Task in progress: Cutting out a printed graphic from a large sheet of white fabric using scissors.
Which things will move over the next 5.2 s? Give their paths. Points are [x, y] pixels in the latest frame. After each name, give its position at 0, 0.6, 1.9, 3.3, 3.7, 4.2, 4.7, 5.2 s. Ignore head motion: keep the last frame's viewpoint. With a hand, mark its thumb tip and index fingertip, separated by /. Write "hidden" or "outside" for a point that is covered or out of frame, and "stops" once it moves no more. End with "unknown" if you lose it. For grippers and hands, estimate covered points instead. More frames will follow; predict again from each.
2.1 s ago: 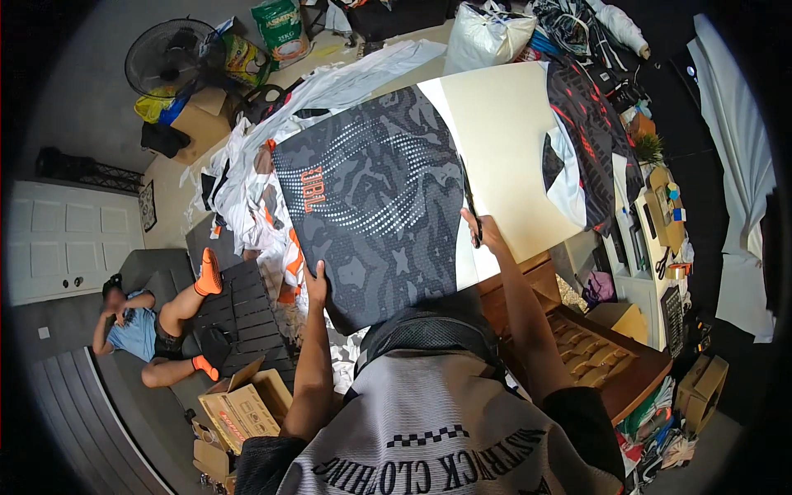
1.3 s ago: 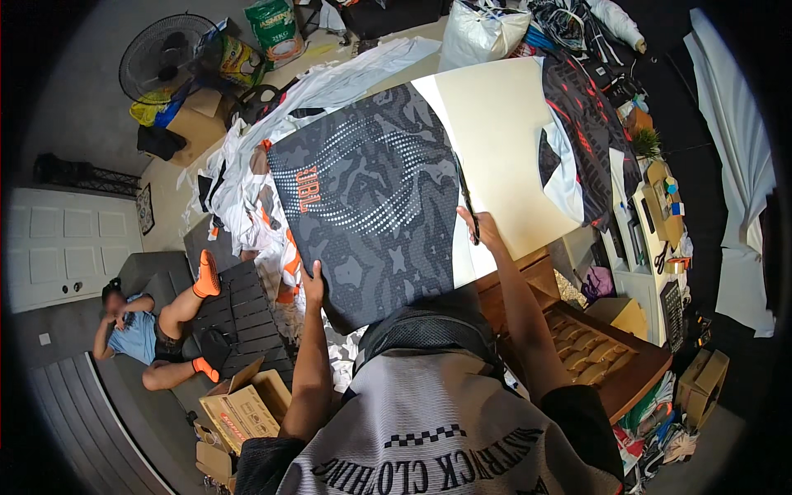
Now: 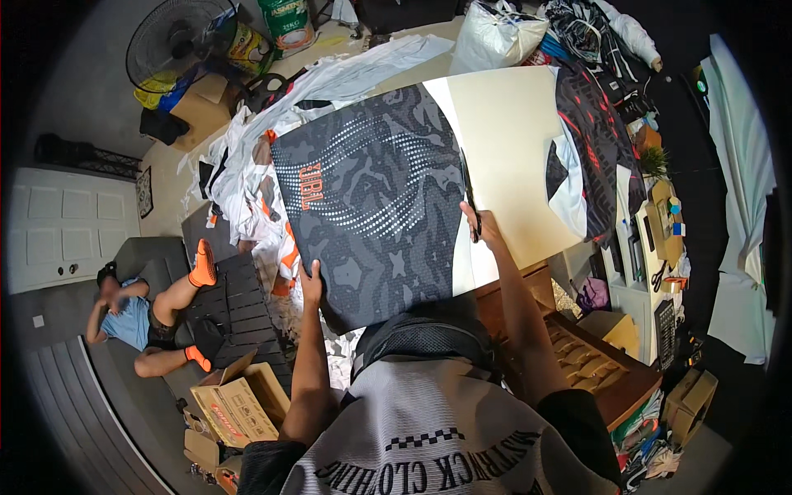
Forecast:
black-handled scissors: [471, 202] [476, 201] [485, 206] [507, 296] [492, 314] [462, 303] [461, 293] [458, 293]
left hand: [315, 262]/[307, 256] [315, 263]/[304, 256] [393, 261]/[369, 220] [438, 302]/[442, 274] [427, 294]/[433, 270] [381, 274]/[374, 245] [442, 261]/[457, 223] [441, 266]/[461, 221]
right hand: [463, 204]/[472, 226] [465, 206]/[478, 226] [484, 234]/[493, 240] [494, 319]/[497, 326] [486, 337]/[486, 348] [454, 321]/[455, 330] [451, 308]/[452, 318] [447, 306]/[452, 320]

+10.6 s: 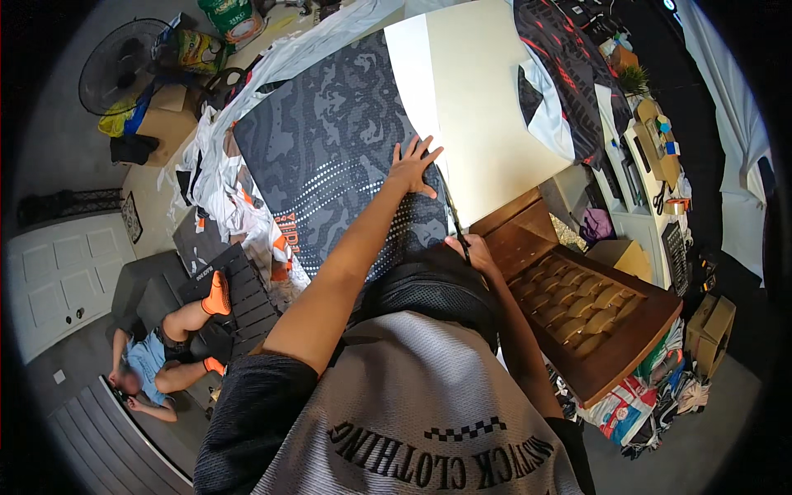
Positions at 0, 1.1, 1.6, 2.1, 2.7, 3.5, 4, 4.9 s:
black-handled scissors: [457, 222] [458, 222] [459, 222] [459, 222] [458, 212] [457, 209] [457, 208] [453, 193]
right hand: [449, 241]/[457, 252] [452, 240]/[459, 252] [454, 240]/[461, 252] [453, 240]/[464, 253] [451, 231]/[461, 247] [452, 230]/[465, 244] [451, 226]/[463, 245] [447, 212]/[461, 229]

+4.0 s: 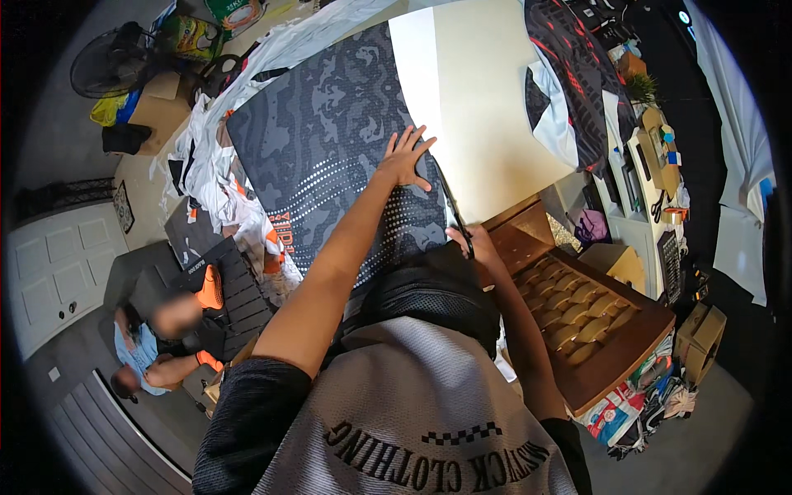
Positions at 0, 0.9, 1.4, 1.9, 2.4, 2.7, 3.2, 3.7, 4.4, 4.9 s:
black-handled scissors: [457, 212] [453, 196] [455, 196] [454, 198] [452, 196] [454, 195] [454, 196] [454, 197] [450, 188] [449, 184]
right hand: [450, 230]/[462, 249] [447, 215]/[460, 233] [449, 215]/[458, 231] [448, 218]/[460, 235] [448, 215]/[463, 234] [449, 215]/[463, 236] [447, 215]/[462, 236] [445, 216]/[465, 234] [443, 205]/[459, 224] [444, 204]/[457, 220]

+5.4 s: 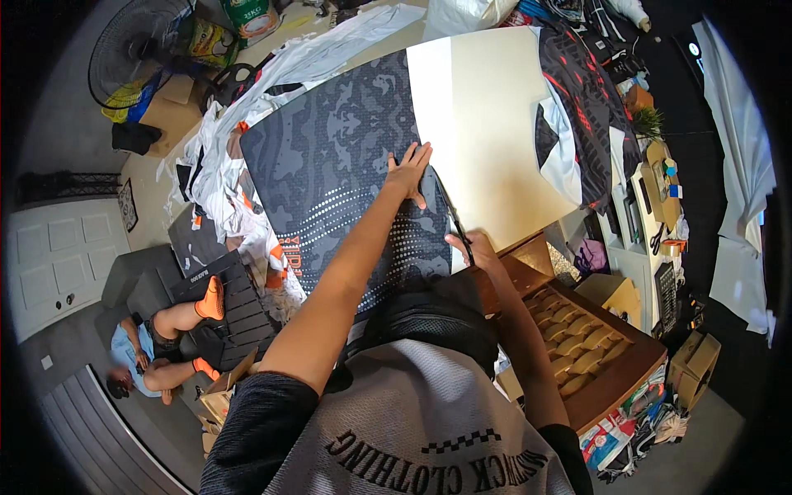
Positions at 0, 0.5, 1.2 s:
black-handled scissors: [457, 220] [458, 233] [467, 309]
white fabric with dark camouflage print: [344, 179] [344, 178] [366, 186]
right hand: [449, 239]/[463, 257] [445, 242]/[464, 260] [454, 321]/[455, 332]

